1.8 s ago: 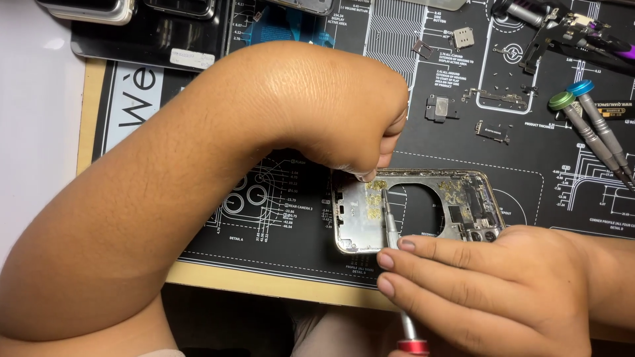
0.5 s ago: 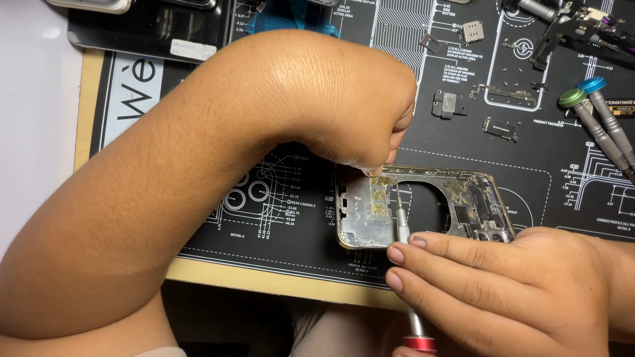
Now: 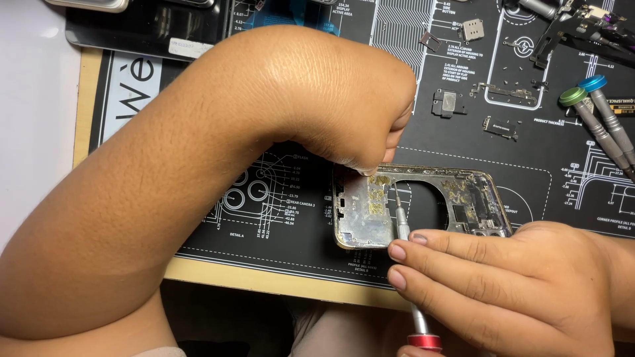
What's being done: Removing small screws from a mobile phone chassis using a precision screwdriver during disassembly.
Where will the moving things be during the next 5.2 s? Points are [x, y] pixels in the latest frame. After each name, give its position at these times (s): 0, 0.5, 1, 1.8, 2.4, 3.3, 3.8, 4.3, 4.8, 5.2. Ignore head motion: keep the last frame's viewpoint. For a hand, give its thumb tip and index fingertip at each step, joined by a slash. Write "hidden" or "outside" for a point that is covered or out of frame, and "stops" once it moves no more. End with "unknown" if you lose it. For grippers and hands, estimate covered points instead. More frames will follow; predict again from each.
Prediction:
metal phone chassis: [422, 206] [421, 207] [423, 208] [409, 211] [422, 207] [430, 196] [434, 193] stops
red-capped precision screwdriver: [409, 268] [408, 268] [408, 268] [407, 267] [438, 269] [506, 214] [502, 186] [496, 179] stops
left hand: [352, 178]/[352, 173] [363, 154]/[353, 168] [373, 151]/[357, 166] [370, 162]/[353, 166] [347, 188]/[347, 170] [363, 192]/[365, 177] [365, 185]/[365, 180] [388, 170]/[366, 178] [376, 174]/[367, 179] [374, 170]/[370, 177]
right hand: [434, 338]/[403, 277] [438, 335]/[404, 279] [429, 337]/[404, 277] [405, 335]/[400, 272] [466, 325]/[430, 273] [576, 310]/[518, 221] [561, 257]/[516, 179] [556, 250]/[506, 172] stops

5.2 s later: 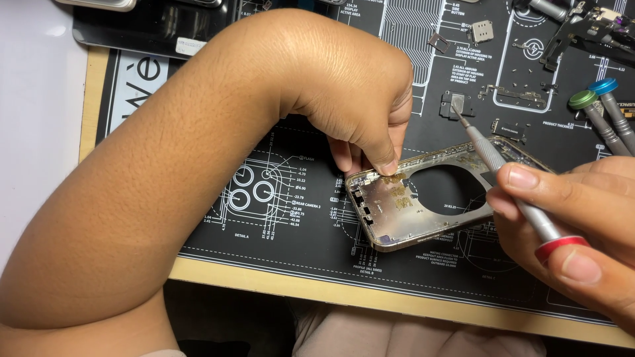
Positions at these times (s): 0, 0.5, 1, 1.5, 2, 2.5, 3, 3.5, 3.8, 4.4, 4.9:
metal phone chassis: [447, 190] [449, 191] [450, 192] [449, 193] [444, 196] [438, 199] stops
red-capped precision screwdriver: [505, 178] [505, 175] [507, 181] [503, 183] [509, 206] [477, 254] [462, 227] [457, 227] [456, 227] [456, 227] [435, 243]
left hand: [386, 166]/[381, 174] [388, 173]/[381, 176] [393, 175]/[381, 178] [386, 180]/[384, 180] [378, 178]/[382, 179] [371, 180]/[371, 180] [371, 182]/[370, 179] [371, 181]/[369, 179] [370, 181]/[369, 179] [372, 180]/[371, 179] [372, 185]/[369, 181]
right hand: [573, 249]/[520, 173] [562, 233]/[520, 166] [567, 249]/[512, 165] [562, 250]/[506, 169] [598, 295]/[523, 204] [477, 298]/[487, 244] [506, 271]/[478, 216] [466, 254]/[501, 262] [466, 254]/[501, 265] [472, 260]/[481, 239] [465, 317]/[449, 243]

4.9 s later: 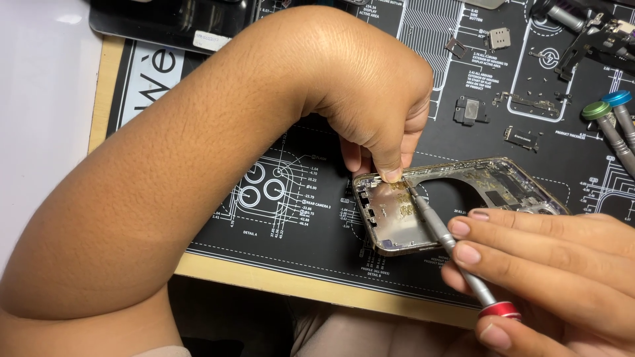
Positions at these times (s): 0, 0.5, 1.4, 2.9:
left hand: [389, 186]/[386, 183] [394, 179]/[389, 180] [394, 180]/[392, 179] [400, 174]/[400, 177]
right hand: [480, 323]/[466, 248] [463, 319]/[459, 243] [452, 315]/[456, 252] [445, 311]/[451, 253]

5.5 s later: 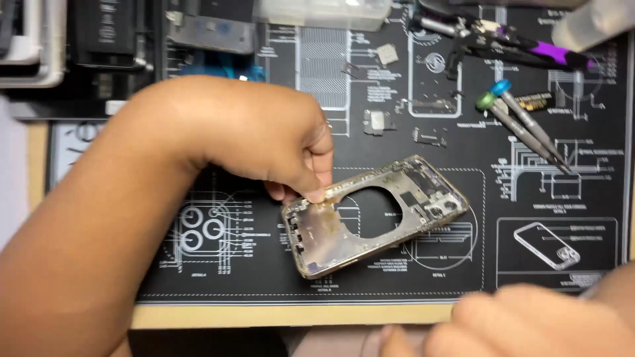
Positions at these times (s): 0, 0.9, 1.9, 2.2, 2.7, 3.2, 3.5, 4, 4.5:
red-capped precision screwdriver: hidden [512, 33] [467, 30] [470, 38] [425, 83] [419, 89] [416, 84] [409, 86] [409, 94]
left hand: [309, 195]/[311, 202] [319, 199]/[321, 205] stops
right hand: [427, 356]/[405, 312] [475, 37]/outside [439, 43]/outside [438, 51]/outside [405, 95]/outside [392, 104]/[444, 16] [400, 96]/[440, 9] [408, 100]/[436, 16] [404, 111]/[444, 22]

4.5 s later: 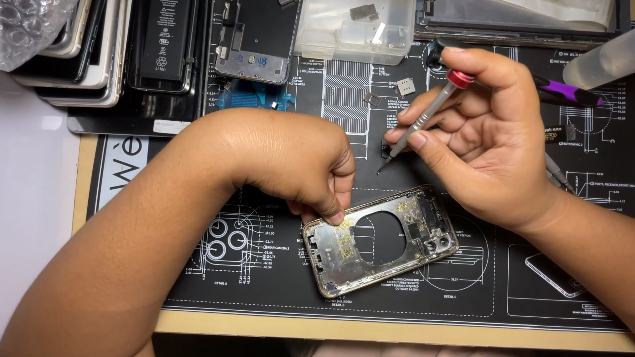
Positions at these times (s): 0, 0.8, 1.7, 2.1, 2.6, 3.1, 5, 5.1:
metal phone chassis: [379, 239] [379, 240] [380, 240] [384, 243] [383, 243] [381, 237] [363, 240] [349, 238]
red-capped precision screwdriver: [420, 123] [422, 120] [440, 124] [436, 128] [426, 130] [460, 184] hidden hidden
left hand: [332, 220]/[334, 222] [337, 225]/[335, 222] [319, 233]/[336, 221] [332, 214]/[334, 223] [337, 209]/[327, 218] [337, 195]/[323, 208] [327, 202]/[336, 211] [313, 199]/[319, 212]
right hand: [415, 138]/[453, 62] [407, 127]/[444, 46] [425, 128]/[490, 53] [432, 135]/[488, 70] [420, 137]/[460, 77] [484, 181]/[458, 167] outside/[618, 90] outside/[608, 99]

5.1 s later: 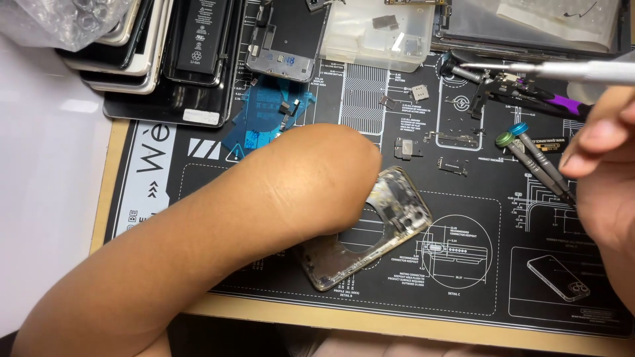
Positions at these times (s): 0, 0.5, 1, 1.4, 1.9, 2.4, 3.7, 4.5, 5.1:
metal phone chassis: [363, 230] [407, 203] [363, 255] [369, 254] [350, 213] stops
silver-handled precision blade tool: [580, 71] [595, 62] [569, 68] [555, 74] [463, 219] [376, 251] [369, 254] stops
left hand: [332, 192]/[336, 204] [419, 212]/[374, 159] [420, 187]/[357, 143] [395, 171]/[343, 169] [330, 224]/[331, 123] [300, 228]/[354, 117] [298, 228]/[347, 127] [301, 230]/[345, 127] [295, 228]/[340, 130]
right hand: outside/[610, 115] [608, 105]/[591, 115] [595, 98]/[591, 110] [577, 103]/[571, 68] [499, 241]/[460, 211] [396, 273]/[375, 245] [403, 280]/[372, 246] [404, 281]/[371, 246] [382, 279]/[380, 256]

